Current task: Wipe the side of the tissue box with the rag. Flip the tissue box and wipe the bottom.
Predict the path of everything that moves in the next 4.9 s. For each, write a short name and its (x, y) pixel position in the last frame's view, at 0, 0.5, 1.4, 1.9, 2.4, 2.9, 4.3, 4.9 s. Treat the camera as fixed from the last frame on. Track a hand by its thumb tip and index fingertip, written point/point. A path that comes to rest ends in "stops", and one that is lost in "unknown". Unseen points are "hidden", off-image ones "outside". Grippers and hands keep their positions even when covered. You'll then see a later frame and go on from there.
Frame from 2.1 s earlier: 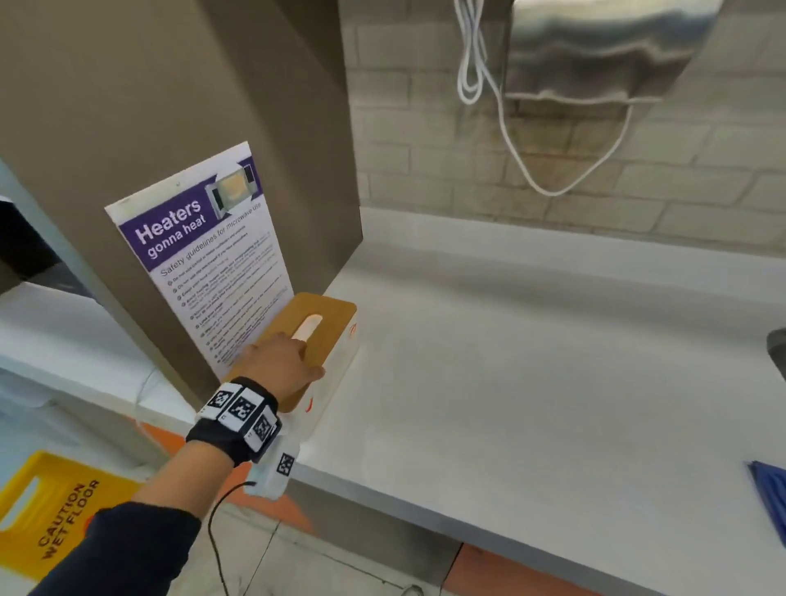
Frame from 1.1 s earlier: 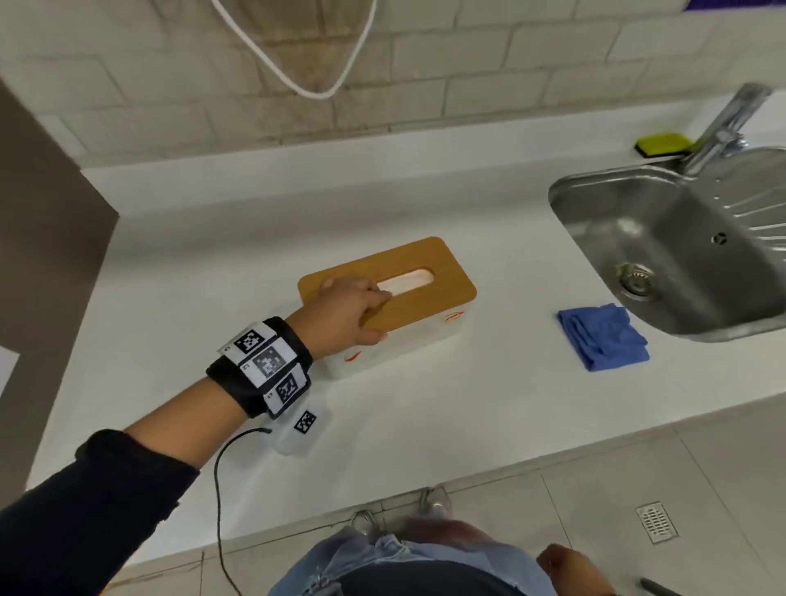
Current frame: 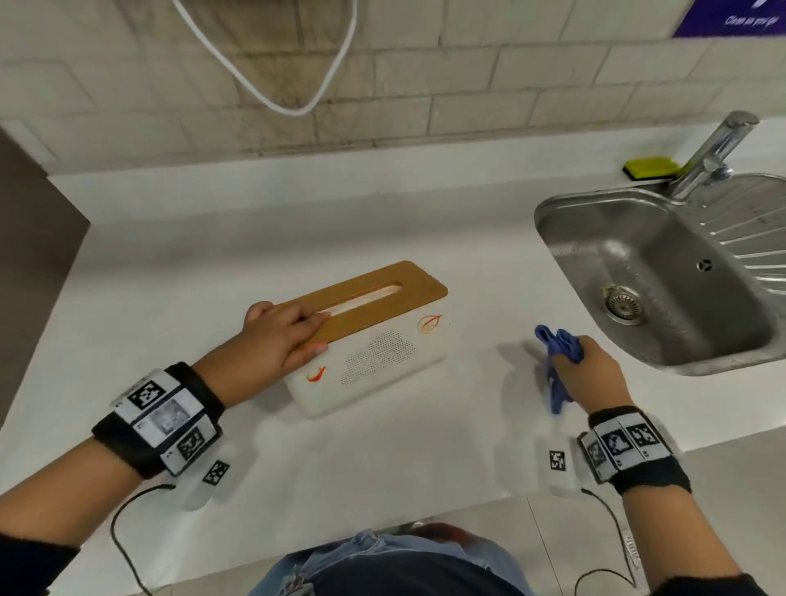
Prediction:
white tissue box with wooden lid: (362, 334) (347, 334) (342, 330) (345, 326) (351, 319) (345, 330) (301, 321) (258, 317)
blue rag: (559, 361) (402, 292) (390, 295) (433, 318) (299, 346) (322, 451) (462, 332) (270, 290)
left hand: (326, 342)/(332, 314) (301, 306)/(332, 295) (292, 289)/(328, 283) (289, 280)/(323, 292) (284, 274)/(325, 288) (290, 282)/(323, 306) (367, 369)/(336, 339) (231, 270)/(256, 269)
right hand: (559, 354)/(566, 348) (414, 310)/(396, 281) (411, 305)/(385, 283) (446, 317)/(427, 304) (314, 353)/(294, 322) (340, 413)/(308, 414) (436, 336)/(473, 287) (262, 325)/(255, 265)

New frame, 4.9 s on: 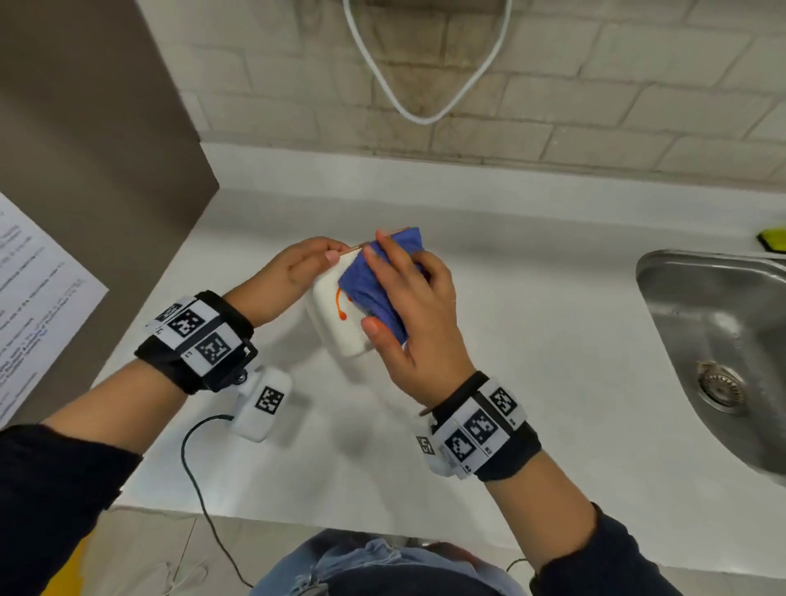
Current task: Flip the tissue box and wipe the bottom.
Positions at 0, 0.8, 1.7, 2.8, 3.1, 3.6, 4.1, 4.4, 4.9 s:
white tissue box with wooden lid: (350, 301) (345, 274) (344, 279) (353, 263) (355, 270) (332, 278) (354, 275) (348, 282) (368, 299)
blue rag: (378, 280) (386, 255) (382, 228) (339, 258) (402, 291) (359, 246) (377, 305) (373, 241) (433, 288)
left hand: (341, 254)/(358, 258) (322, 227)/(348, 241) (328, 227)/(348, 252) (320, 208)/(349, 234) (323, 219)/(349, 243) (318, 212)/(360, 231) (324, 222)/(353, 248) (329, 224)/(352, 251) (347, 249)/(364, 263)
right hand: (361, 309)/(366, 254) (388, 259)/(374, 246) (364, 248)/(361, 240) (314, 293)/(305, 280) (396, 313)/(376, 313) (352, 261)/(340, 228) (376, 328)/(351, 321) (360, 260)/(348, 233) (435, 293)/(422, 277)

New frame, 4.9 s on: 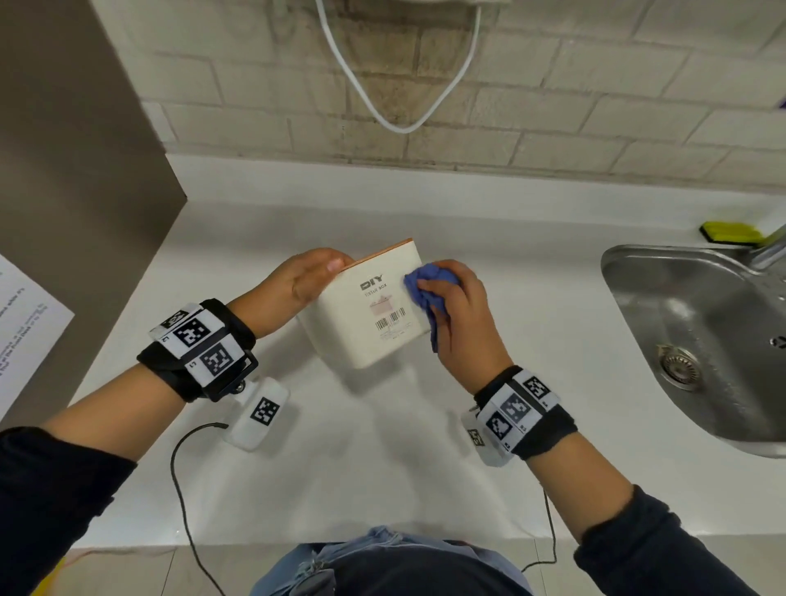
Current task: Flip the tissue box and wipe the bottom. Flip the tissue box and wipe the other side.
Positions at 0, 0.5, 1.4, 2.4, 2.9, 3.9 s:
white tissue box with wooden lid: (368, 307) (364, 328) (357, 350) (347, 329) (348, 333) (356, 326)
blue rag: (429, 292) (476, 299) (422, 294) (367, 306) (366, 294) (339, 374)
left hand: (347, 259)/(360, 272) (349, 398)/(363, 355) (296, 348)/(313, 328) (284, 323)/(310, 310) (293, 327)/(316, 313) (287, 319)/(309, 317)
right hand: (431, 297)/(418, 283) (481, 296)/(477, 272) (426, 296)/(418, 271) (381, 309)/(364, 286) (370, 305)/(366, 278) (361, 384)/(319, 395)

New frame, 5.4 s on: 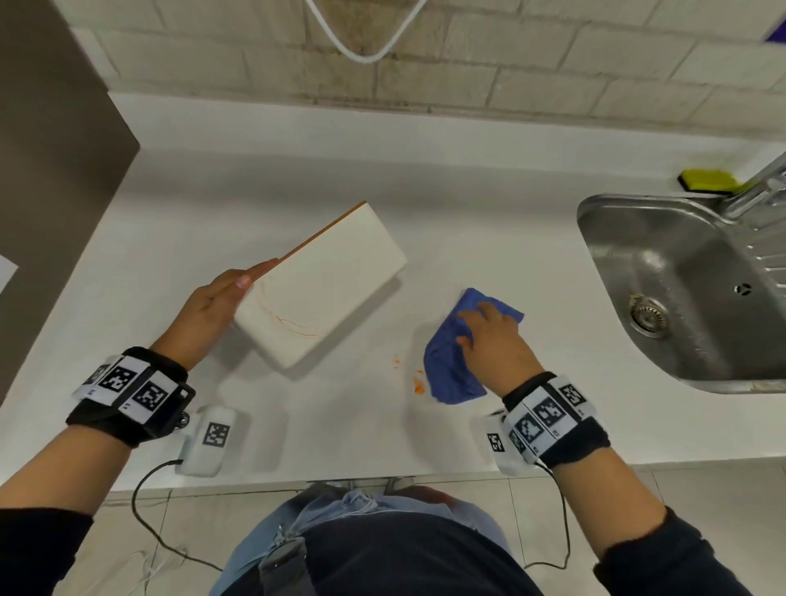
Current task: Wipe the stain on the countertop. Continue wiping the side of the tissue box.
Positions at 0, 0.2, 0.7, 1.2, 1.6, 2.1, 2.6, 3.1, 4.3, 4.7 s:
blue rag: (461, 350) (459, 348) (453, 361) (452, 347) (364, 232) (284, 286) (289, 325) (338, 266) (304, 311) (419, 257)
left hand: (249, 275)/(278, 264) (250, 276)/(278, 265) (249, 276)/(277, 264) (254, 280)/(281, 265) (252, 276)/(278, 264) (224, 272)/(267, 272) (246, 281)/(278, 267) (257, 279)/(283, 263) (270, 293)/(284, 262) (289, 314)/(308, 275)
right hand: (460, 338)/(461, 316) (481, 325)/(504, 292) (450, 371)/(457, 360) (459, 359)/(465, 331) (364, 253)/(374, 206) (261, 322)/(260, 280) (293, 344)/(268, 341) (327, 277)/(321, 267) (305, 342)/(286, 318) (424, 256)/(415, 248)

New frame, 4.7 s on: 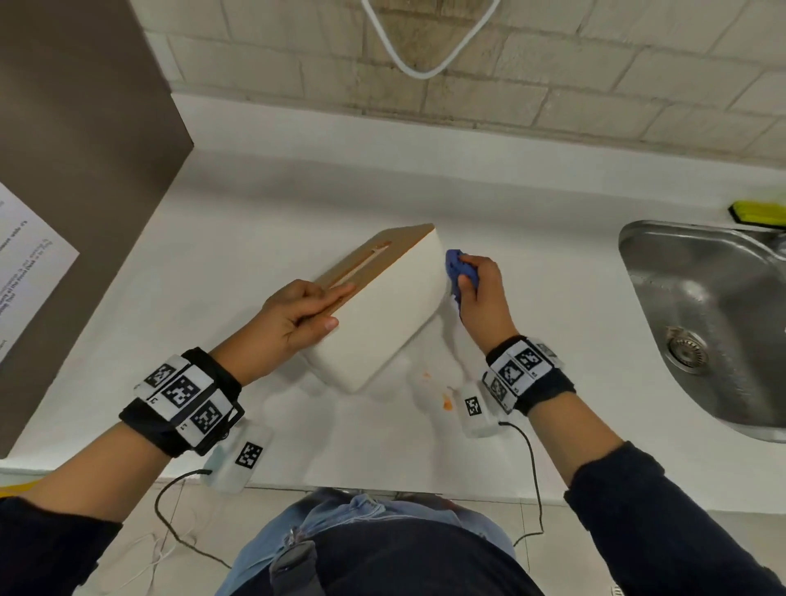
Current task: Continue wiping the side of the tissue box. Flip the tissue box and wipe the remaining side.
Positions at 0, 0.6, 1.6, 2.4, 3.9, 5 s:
white tissue box with wooden lid: (375, 305) (319, 285) (331, 289) (288, 250) (292, 264) (302, 258)
blue rag: (459, 273) (459, 296) (375, 228) (250, 238) (285, 247) (354, 208)
left hand: (331, 320)/(352, 284) (255, 312)/(285, 262) (296, 244)/(325, 220) (239, 197)/(278, 189) (254, 210)/(291, 199) (254, 202)/(297, 196)
right hand: (464, 272)/(455, 264) (466, 279)/(455, 273) (388, 245)/(383, 194) (276, 242)/(239, 226) (271, 269)/(277, 239) (376, 174)/(374, 168)

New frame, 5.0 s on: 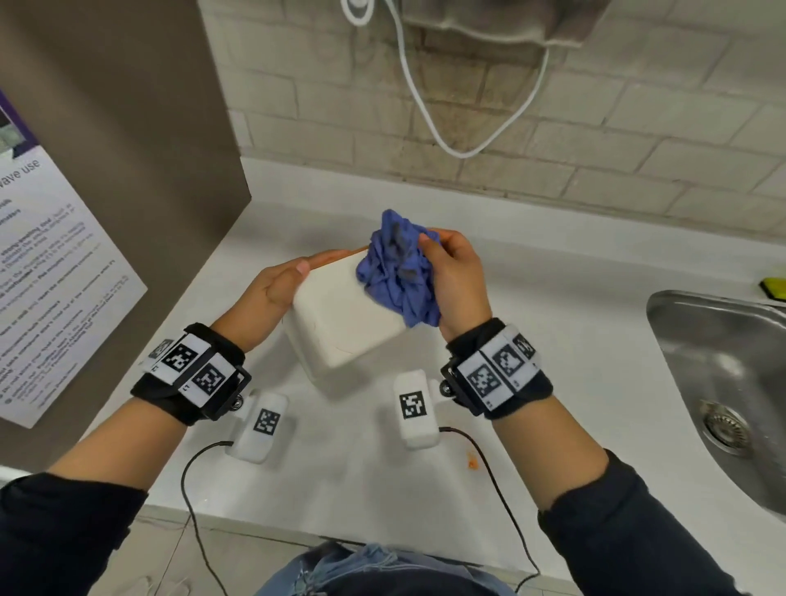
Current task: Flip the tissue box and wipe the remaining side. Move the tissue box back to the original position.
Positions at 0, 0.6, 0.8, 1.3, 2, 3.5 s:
white tissue box with wooden lid: (350, 310) (342, 311) (338, 309) (343, 305) (352, 304) (317, 329)
blue rag: (399, 268) (387, 258) (348, 264) (375, 299) (335, 356) (418, 349)
left hand: (315, 260)/(350, 255) (311, 259)/(347, 254) (311, 254)/(341, 250) (309, 260)/(345, 256) (314, 266)/(349, 257) (318, 380)/(310, 332)
right hand: (421, 241)/(421, 236) (379, 277)/(375, 239) (358, 298)/(335, 275) (387, 319)/(364, 305) (357, 382)/(343, 388) (424, 359)/(407, 328)

